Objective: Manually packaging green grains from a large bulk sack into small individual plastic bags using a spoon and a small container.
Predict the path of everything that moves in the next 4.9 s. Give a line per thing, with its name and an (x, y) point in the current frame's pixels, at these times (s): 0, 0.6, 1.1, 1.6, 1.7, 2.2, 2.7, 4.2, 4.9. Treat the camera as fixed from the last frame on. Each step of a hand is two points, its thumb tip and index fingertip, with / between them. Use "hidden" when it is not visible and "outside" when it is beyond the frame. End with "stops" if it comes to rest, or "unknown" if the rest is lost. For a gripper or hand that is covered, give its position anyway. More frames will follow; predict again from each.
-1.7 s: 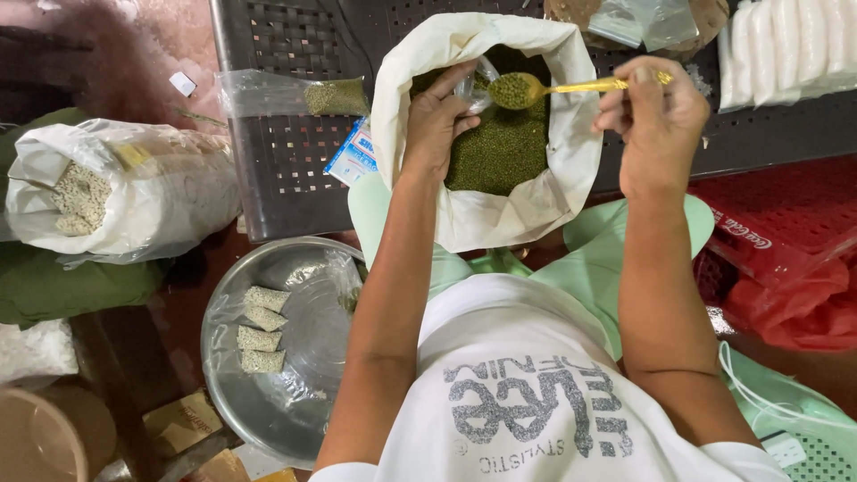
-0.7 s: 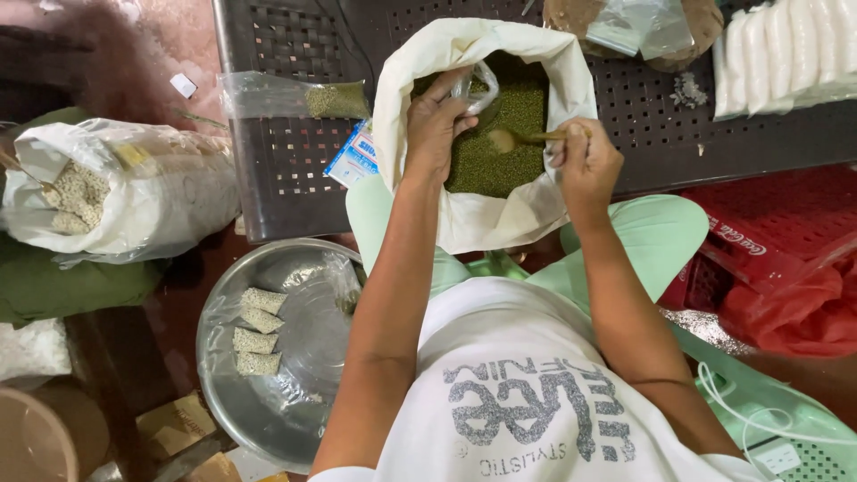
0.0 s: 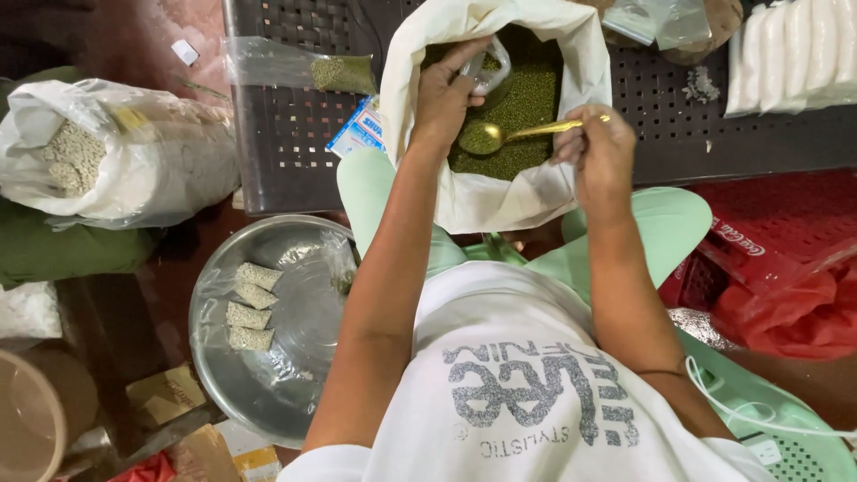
gold spoon: (530, 131) (552, 56) (527, 69) (559, 123) (549, 123) (500, 122) (488, 138) (594, 45) (534, 121)
left hand: (477, 78)/(485, 36) (478, 87)/(493, 39) (473, 89)/(475, 39) (472, 91)/(480, 43) (474, 91)/(480, 41) (484, 58)/(487, 43) (468, 81)/(496, 48) (486, 83)/(486, 32) (463, 93)/(482, 51)
right hand: (587, 111)/(569, 116) (594, 33)/(582, 35) (553, 93)/(543, 87) (590, 128)/(576, 125) (579, 125)/(564, 122) (528, 119)/(512, 117) (510, 129)/(491, 137) (678, 33)/(652, 34) (569, 107)/(556, 115)

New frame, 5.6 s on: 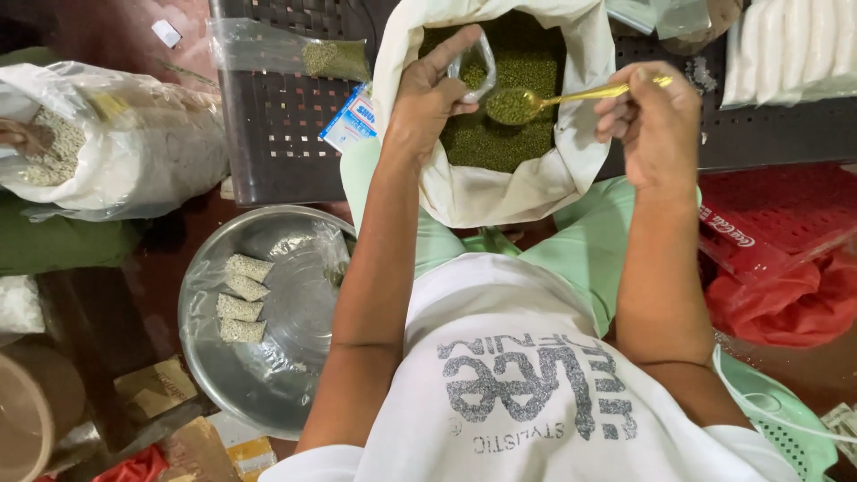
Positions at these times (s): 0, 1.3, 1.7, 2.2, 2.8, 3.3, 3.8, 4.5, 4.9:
gold spoon: (573, 96) (520, 123) (518, 125) (584, 56) (592, 41) (513, 134) (508, 132) (587, 59) (548, 52)
left hand: (465, 92)/(477, 31) (453, 79)/(464, 24) (455, 86)/(463, 26) (469, 85)/(479, 26) (460, 88)/(470, 29) (456, 83)/(461, 25) (453, 86)/(463, 29) (478, 102)/(486, 41) (468, 89)/(421, 18)
right hand: (631, 72)/(617, 80) (545, 101)/(529, 111) (560, 96)/(543, 105) (658, 9)/(636, 27) (662, 11)/(634, 28) (537, 108)/(526, 122) (530, 109)/(520, 120) (663, 13)/(640, 24) (584, 34)/(566, 39)

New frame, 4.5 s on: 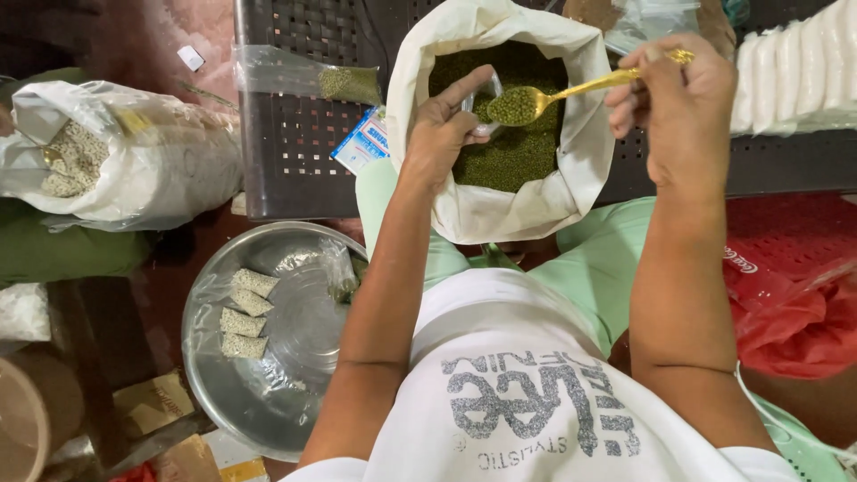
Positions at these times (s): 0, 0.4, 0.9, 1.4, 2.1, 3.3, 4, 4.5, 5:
gold spoon: (581, 88) (544, 81) (499, 147) (529, 149) (536, 78) (531, 159) (527, 114) (532, 109) (590, 116)
small clear plastic bag for green grains: (482, 107) (479, 103) (469, 100) (472, 101) (475, 107) (469, 113) (459, 111) (458, 108) (475, 112)
left hand: (480, 125)/(489, 70) (472, 113)/(429, 49) (461, 103)/(463, 56) (464, 111)/(470, 64) (472, 118)/(482, 63) (470, 100)/(476, 58) (453, 99)/(453, 56) (451, 107)/(458, 64) (470, 127)/(475, 70)
right hand: (650, 49)/(629, 58) (577, 66)/(561, 69) (522, 134)/(510, 139) (574, 128)/(557, 132) (572, 60)/(552, 65) (560, 158)/(556, 163) (546, 118)/(538, 111) (563, 108)/(542, 105) (645, 110)/(620, 108)

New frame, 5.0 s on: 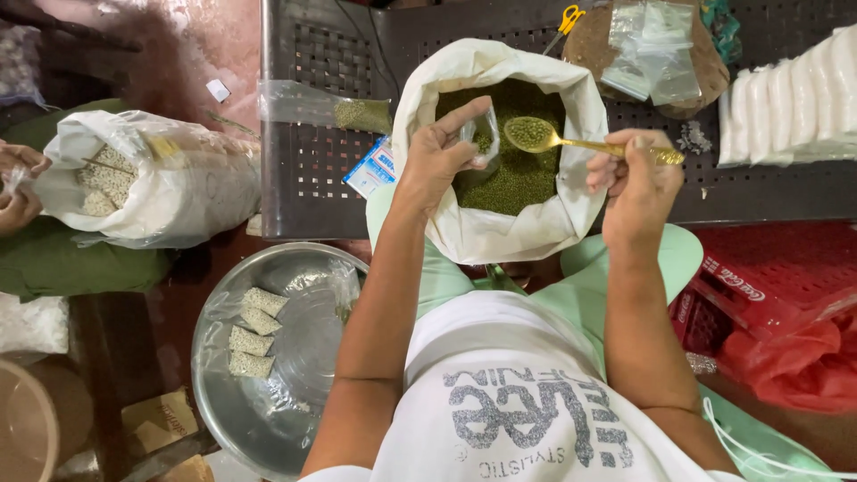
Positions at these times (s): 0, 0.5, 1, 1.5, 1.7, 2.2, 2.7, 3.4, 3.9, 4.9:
gold spoon: (587, 145) (573, 138) (534, 157) (542, 140) (530, 145) (548, 144) (564, 129) (569, 148) (550, 165) (556, 167)
left hand: (475, 154)/(480, 103) (474, 148)/(475, 93) (459, 139)/(460, 94) (457, 141)/(460, 95) (456, 141)/(460, 96) (457, 142)/(462, 96) (475, 156)/(479, 106) (472, 163)/(476, 110) (477, 163)/(483, 109) (484, 160)/(491, 110)
right hand: (638, 139)/(615, 138) (609, 138)/(591, 138) (552, 156)/(540, 157) (559, 150)/(553, 141) (547, 147)/(537, 142) (583, 149)/(571, 142) (606, 117)/(590, 119) (594, 142)/(584, 145) (555, 164)/(553, 169) (560, 167)/(555, 168)

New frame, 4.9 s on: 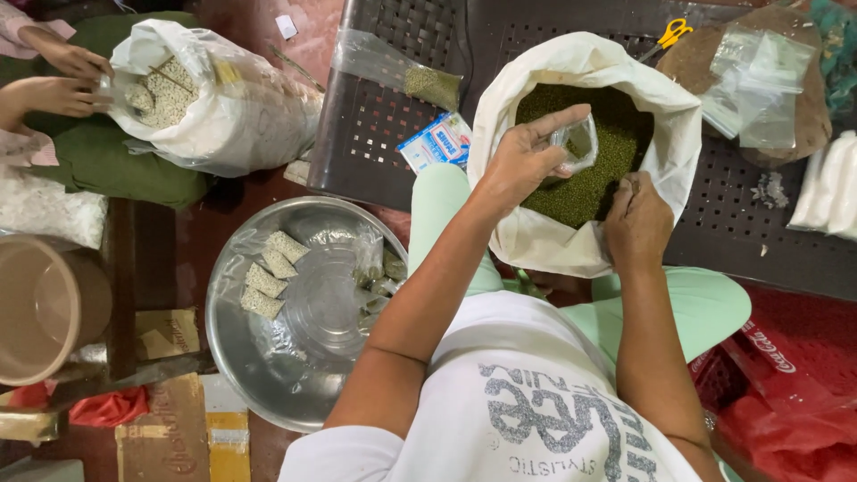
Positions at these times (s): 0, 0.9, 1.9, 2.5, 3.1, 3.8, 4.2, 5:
gold spoon: (627, 185) (632, 130) (628, 180) (694, 186) (697, 153) (605, 176) (645, 145) (682, 152)
small clear plastic bag for green grains: (572, 145) (560, 142) (570, 149) (575, 147) (567, 142) (547, 155) (555, 152) (559, 145)
left hand: (564, 161)/(585, 111) (547, 144)/(564, 97) (559, 152)/(578, 117) (565, 156)/(585, 110) (556, 155)/(574, 99) (534, 171)/(553, 125) (544, 163)/(561, 118) (544, 165)/(567, 109)
right hand: (631, 187)/(624, 186) (647, 142)/(640, 129) (659, 196)/(650, 186) (751, 202)/(735, 195) (742, 168)/(721, 161) (610, 177)/(604, 181) (669, 148)/(659, 147) (735, 165)/(720, 157)

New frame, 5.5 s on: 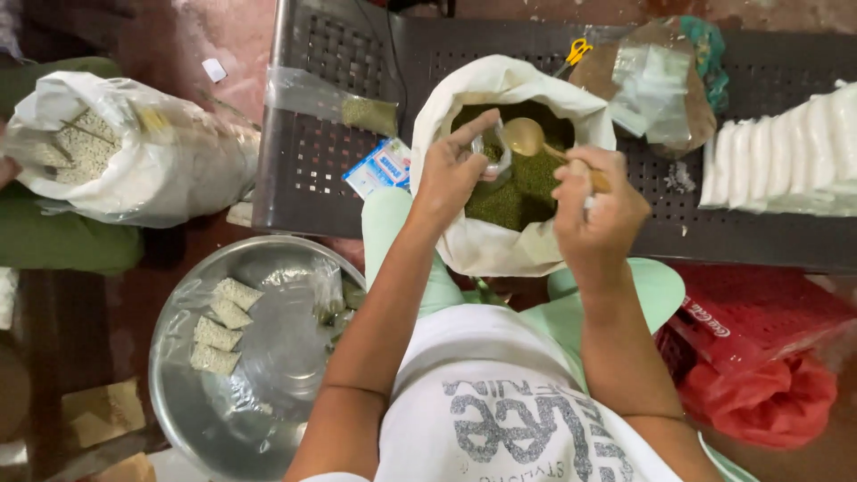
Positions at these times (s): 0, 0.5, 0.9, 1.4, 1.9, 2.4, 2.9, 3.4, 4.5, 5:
small clear plastic bag for green grains: (490, 153) (496, 153) (526, 163) (567, 143) (552, 149) (555, 158) (536, 165) (551, 178) (547, 147) (544, 152)
left hand: (482, 167)/(497, 114) (491, 151)/(518, 115) (525, 110)/(542, 59) (532, 167)/(530, 128) (500, 137)/(509, 150) (481, 144)/(512, 173) (569, 216)/(551, 167) (539, 183)/(530, 186) (534, 159)/(530, 147) (539, 166)/(533, 165)
right hand: (581, 163)/(569, 156) (548, 176)/(579, 149) (538, 112)/(541, 93) (630, 83)/(579, 92) (646, 104)/(605, 95) (664, 98)/(622, 90) (534, 150)/(522, 161) (598, 152)/(586, 144) (582, 147)/(578, 145) (545, 159)/(548, 161)

